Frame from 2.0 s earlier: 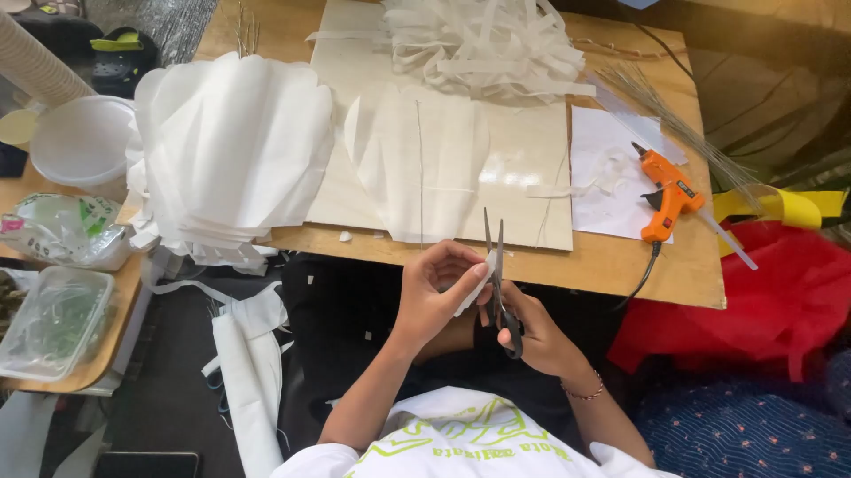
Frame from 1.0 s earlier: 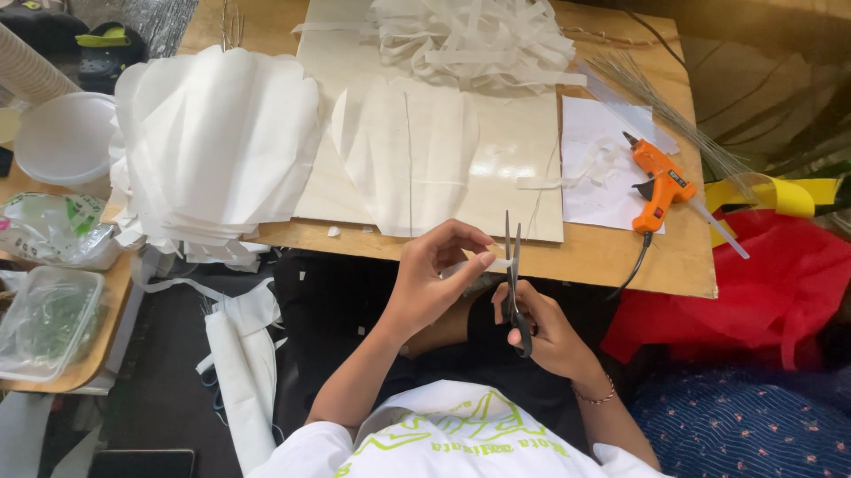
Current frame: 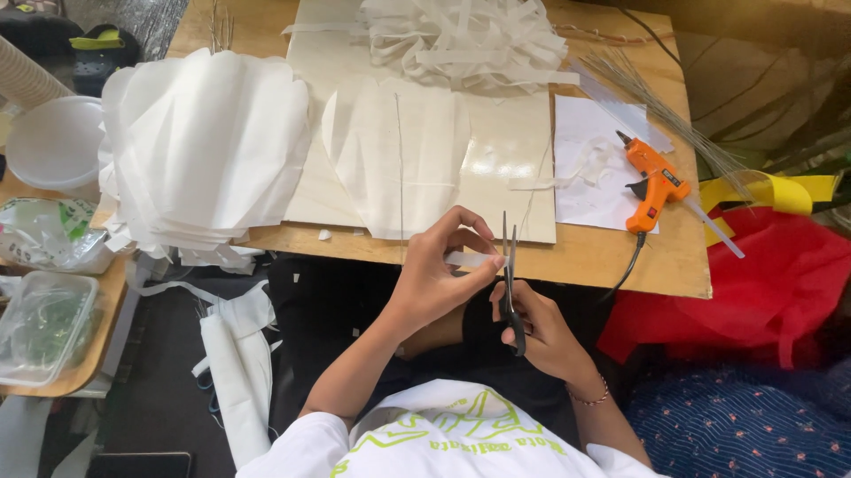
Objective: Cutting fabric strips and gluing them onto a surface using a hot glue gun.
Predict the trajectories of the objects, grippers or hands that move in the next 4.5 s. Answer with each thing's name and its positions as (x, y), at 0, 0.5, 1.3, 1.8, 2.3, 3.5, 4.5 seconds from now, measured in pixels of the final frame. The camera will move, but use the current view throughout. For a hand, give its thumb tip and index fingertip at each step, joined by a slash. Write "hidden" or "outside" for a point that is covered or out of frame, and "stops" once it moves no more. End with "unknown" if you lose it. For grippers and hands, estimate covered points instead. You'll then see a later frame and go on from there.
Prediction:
black-handled scissors: (509, 285) (507, 288) (501, 292) (513, 284) (560, 174) (526, 185) (526, 185)
white fabric strip: (471, 260) (468, 255) (463, 244) (462, 238) (431, 231) (480, 274) (483, 312)
left hand: (501, 260)/(490, 239) (492, 264)/(489, 232) (485, 256)/(482, 216) (483, 247)/(477, 214) (454, 238)/(441, 228) (472, 270)/(466, 276) (455, 300)/(459, 306)
right hand: (498, 334)/(488, 300) (493, 338)/(486, 302) (486, 344)/(484, 304) (491, 330)/(493, 297) (570, 205)/(574, 183) (484, 266)/(489, 275) (509, 333)/(516, 343)

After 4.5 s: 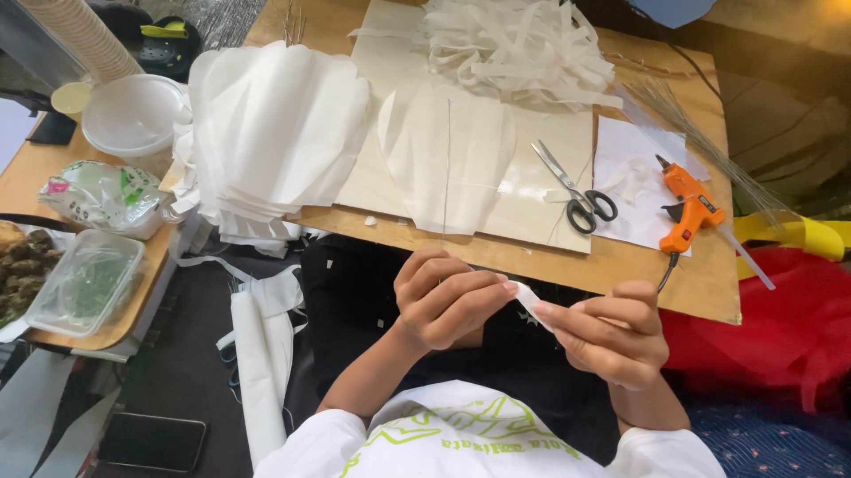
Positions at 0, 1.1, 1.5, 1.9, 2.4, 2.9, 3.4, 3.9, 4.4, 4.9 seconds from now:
white fabric strip: (529, 300) (537, 290) (529, 289) (521, 294) (495, 277) (486, 201) (461, 204) (460, 193) (456, 183) (459, 177)
left hand: (509, 283)/(510, 290) (524, 301)/(524, 303) (517, 291)/(513, 303) (510, 295)/(508, 309) (516, 287)/(495, 244) (480, 250)/(480, 252) (452, 255)/(444, 241) (455, 254)/(442, 249) (449, 240)/(438, 236) (453, 244)/(441, 239)
right hand: (551, 324)/(555, 336) (562, 264)/(592, 269) (569, 260)/(596, 260) (550, 310)/(555, 232) (529, 248)/(546, 242) (500, 145)/(510, 141) (473, 96)/(478, 98) (463, 101)/(469, 100) stops

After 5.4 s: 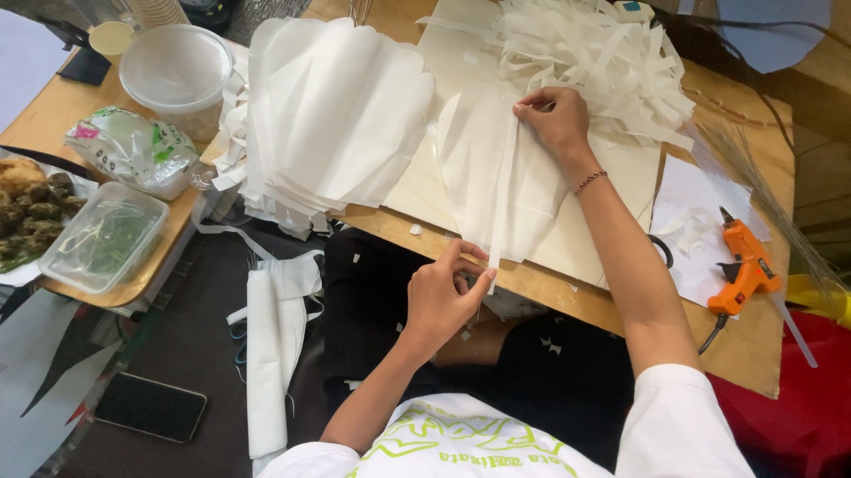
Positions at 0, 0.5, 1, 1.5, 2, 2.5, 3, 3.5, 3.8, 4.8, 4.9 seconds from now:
white fabric strip: (504, 197) (502, 197) (489, 195) (493, 199) (498, 200) (510, 194) (542, 127) (535, 123) (508, 185) (574, 16) (572, 10)
left hand: (492, 269)/(481, 263) (492, 270)/(478, 265) (466, 270)/(460, 256) (476, 281)/(470, 264) (482, 281)/(476, 267) (500, 264)/(488, 232) (472, 131)/(508, 113) (488, 136)/(505, 127) (489, 131)/(507, 128) (508, 147)/(519, 81) (511, 149)/(519, 77)
right hand: (515, 109)/(520, 109) (513, 111)/(532, 99) (518, 106)/(536, 101) (509, 112)/(526, 100) (522, 99)/(527, 93) (512, 264)/(498, 229) (556, 119)/(563, 116) (558, 119)/(556, 116) (515, 241)/(507, 240) outside unknown

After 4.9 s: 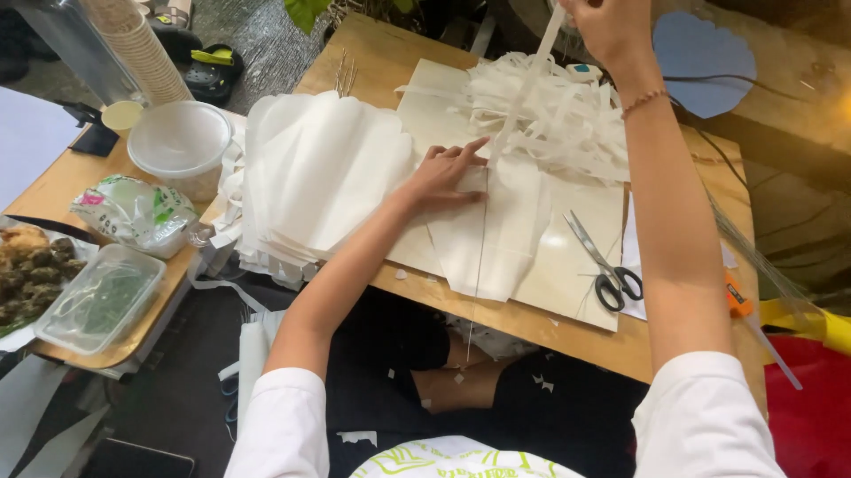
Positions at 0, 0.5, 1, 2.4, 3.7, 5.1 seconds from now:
white fabric strip: (527, 85) (512, 72) (504, 94) (498, 127) stops
orange hot glue gun: (735, 295) (735, 295) (735, 295) (735, 295) (780, 280) (549, 167)
left hand: (487, 202)/(489, 140) (488, 212)/(490, 157) (490, 222)/(492, 172) stops

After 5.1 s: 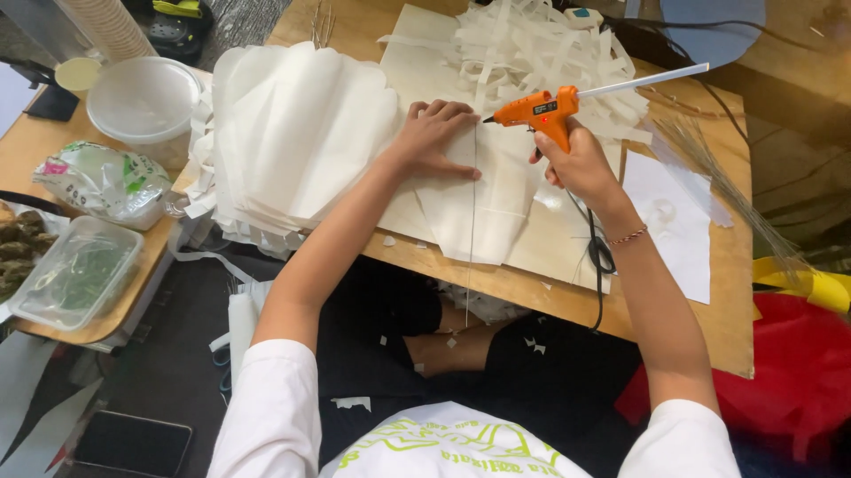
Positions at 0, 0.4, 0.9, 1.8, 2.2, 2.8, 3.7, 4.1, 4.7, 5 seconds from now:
orange hot glue gun: (543, 113) (533, 113) (528, 114) (529, 114) (529, 114) (527, 112) (528, 113) (527, 115) stops
right hand: (537, 131)/(542, 131) (527, 132)/(534, 132) (524, 132)/(529, 131) (524, 133)/(533, 130) (525, 134)/(531, 129) (523, 132)/(529, 127) (522, 132)/(530, 127) (522, 134)/(533, 129) (518, 138)/(528, 132) (519, 140)/(532, 134)

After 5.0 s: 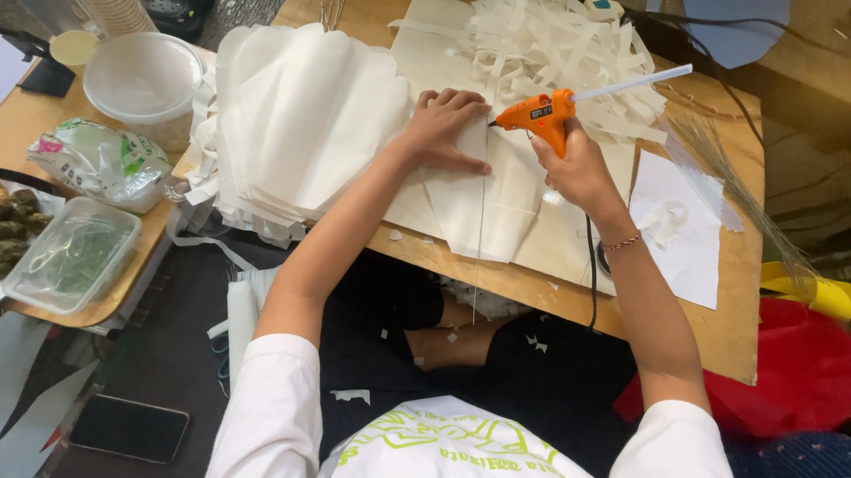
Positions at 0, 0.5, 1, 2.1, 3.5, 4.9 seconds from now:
orange hot glue gun: (543, 114) (541, 116) (542, 111) (538, 112) (542, 126) (538, 139)
right hand: (534, 135)/(548, 129) (535, 137)/(549, 129) (534, 133)/(545, 128) (534, 138)/(538, 122) (538, 150)/(542, 131) (535, 164)/(540, 147)

